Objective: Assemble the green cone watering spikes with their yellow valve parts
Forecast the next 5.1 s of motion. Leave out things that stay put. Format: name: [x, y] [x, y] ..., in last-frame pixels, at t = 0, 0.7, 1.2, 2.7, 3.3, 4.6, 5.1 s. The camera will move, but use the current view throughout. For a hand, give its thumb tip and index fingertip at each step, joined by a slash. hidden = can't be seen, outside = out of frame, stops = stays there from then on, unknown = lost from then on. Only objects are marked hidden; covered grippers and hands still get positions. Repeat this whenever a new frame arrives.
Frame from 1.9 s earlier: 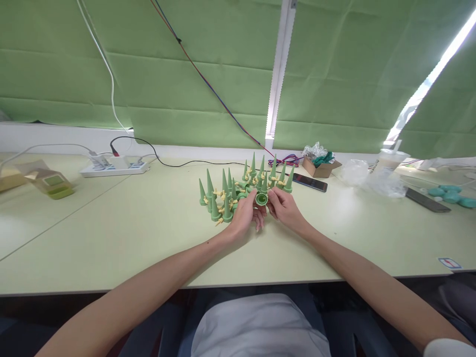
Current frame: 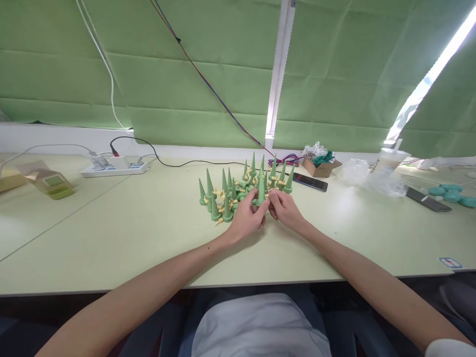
green cone watering spike with yellow valve: [261, 195] [266, 195] [268, 193] [271, 203] [272, 204] [265, 197] [264, 196]
left hand: [271, 201]/[266, 200] [275, 204]/[269, 198] [271, 203]/[268, 192] [269, 196]/[270, 211] [279, 209]/[273, 207] [273, 205]/[266, 201] [260, 190]/[268, 209]

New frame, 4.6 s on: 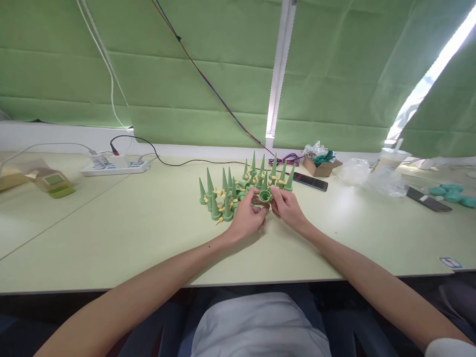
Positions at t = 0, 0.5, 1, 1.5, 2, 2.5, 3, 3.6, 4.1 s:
left hand: [273, 204]/[266, 200] [260, 189]/[268, 208] [262, 189]/[270, 210] [268, 194]/[270, 206] [272, 200]/[267, 208] [275, 204]/[268, 205] [272, 204]/[269, 206] [268, 196]/[262, 195] [269, 194]/[270, 218]

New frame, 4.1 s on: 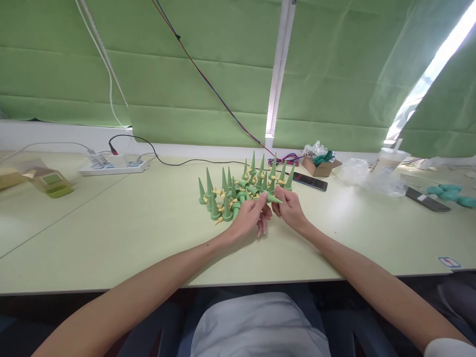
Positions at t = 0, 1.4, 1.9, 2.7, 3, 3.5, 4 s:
left hand: [269, 194]/[270, 218] [274, 206]/[267, 201] [272, 206]/[267, 206] [269, 207]/[267, 203] [267, 200]/[266, 205] [264, 191]/[266, 205] [262, 190]/[265, 208]

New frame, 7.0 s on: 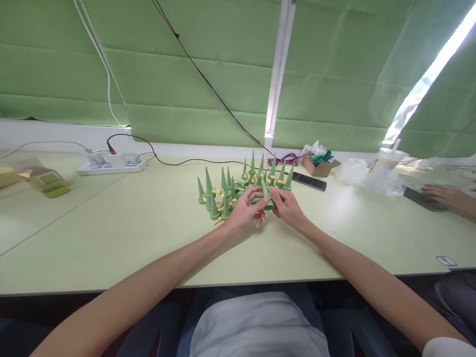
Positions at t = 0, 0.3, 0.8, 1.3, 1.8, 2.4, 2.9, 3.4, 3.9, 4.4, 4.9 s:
left hand: [271, 198]/[265, 190] [273, 198]/[269, 198] [274, 204]/[265, 202] [268, 208]/[274, 203] [267, 201]/[268, 204] [268, 205]/[259, 212] [270, 200]/[265, 206] [265, 193]/[263, 201] [264, 191]/[262, 206] [267, 195]/[267, 207] [267, 194]/[267, 207]
right hand: [270, 189]/[274, 204] [269, 190]/[275, 204] [268, 191]/[276, 206] [267, 188]/[279, 211] [266, 186]/[277, 207] [266, 193]/[276, 209] [265, 193]/[276, 208] [265, 192]/[274, 207] [260, 202]/[274, 210] [261, 205]/[276, 211] [261, 206]/[276, 212]

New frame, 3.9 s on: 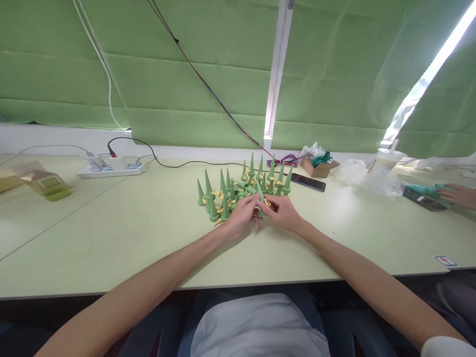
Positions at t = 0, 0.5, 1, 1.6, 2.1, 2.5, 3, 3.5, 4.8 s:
left hand: [264, 193]/[262, 208] [266, 196]/[267, 208] [266, 196]/[266, 208] [271, 199]/[264, 207] [262, 204]/[257, 208] [263, 204]/[261, 201] [269, 209]/[268, 211] [278, 236]/[270, 242] [280, 241]/[271, 247]
right hand: [260, 203]/[273, 211] [261, 207]/[276, 213] [260, 207]/[275, 213] [266, 193]/[277, 207] [269, 189]/[279, 203] [268, 190]/[279, 204] [265, 196]/[271, 205] [262, 203]/[265, 209] [263, 204]/[262, 207]

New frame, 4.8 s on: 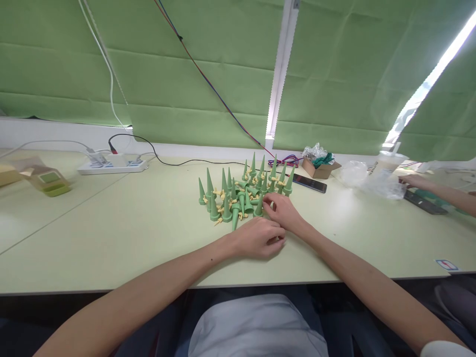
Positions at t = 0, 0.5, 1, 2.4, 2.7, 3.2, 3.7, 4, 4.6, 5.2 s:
right hand: [264, 204]/[263, 207] [265, 205]/[268, 212] [263, 204]/[271, 213] [272, 201]/[265, 196] [273, 205]/[264, 197] [273, 205]/[267, 197] [272, 205]/[267, 196] [270, 205]/[262, 197] [272, 204]/[269, 207] [273, 203]/[273, 207]

